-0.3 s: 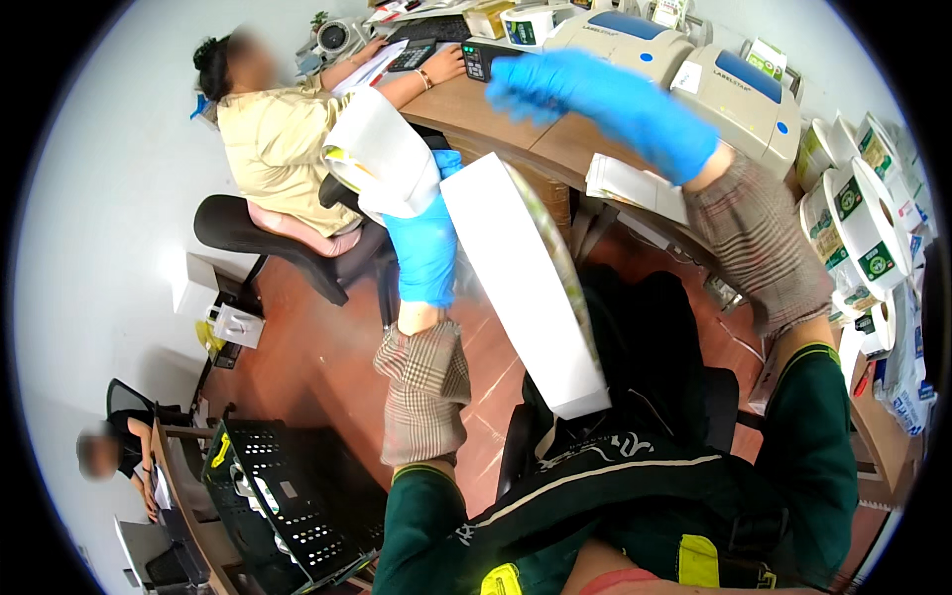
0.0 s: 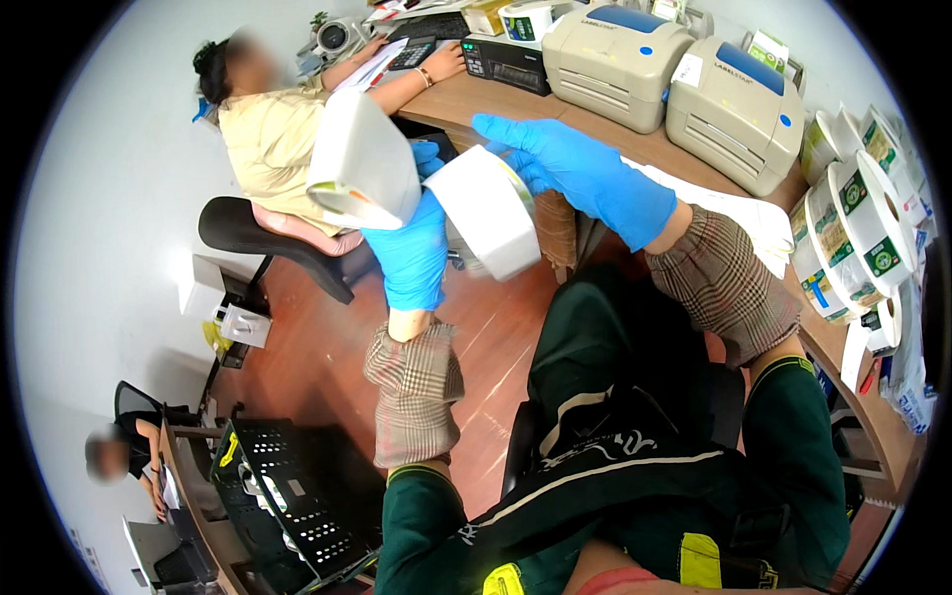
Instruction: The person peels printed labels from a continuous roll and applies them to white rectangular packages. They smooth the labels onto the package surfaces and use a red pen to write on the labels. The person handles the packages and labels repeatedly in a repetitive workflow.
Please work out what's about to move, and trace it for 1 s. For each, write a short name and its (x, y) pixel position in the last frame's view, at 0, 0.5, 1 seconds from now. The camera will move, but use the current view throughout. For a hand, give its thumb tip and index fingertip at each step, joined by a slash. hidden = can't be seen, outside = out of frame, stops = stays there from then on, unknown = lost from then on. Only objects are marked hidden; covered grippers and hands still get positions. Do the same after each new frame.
long white strip of printed labels: (431, 186) (452, 202) (454, 177)
left hand: (432, 175)/(418, 153) (432, 172)/(429, 153) (467, 166)/(448, 155)
right hand: (478, 125)/(472, 156) (477, 138)/(461, 122) (472, 134)/(477, 112)

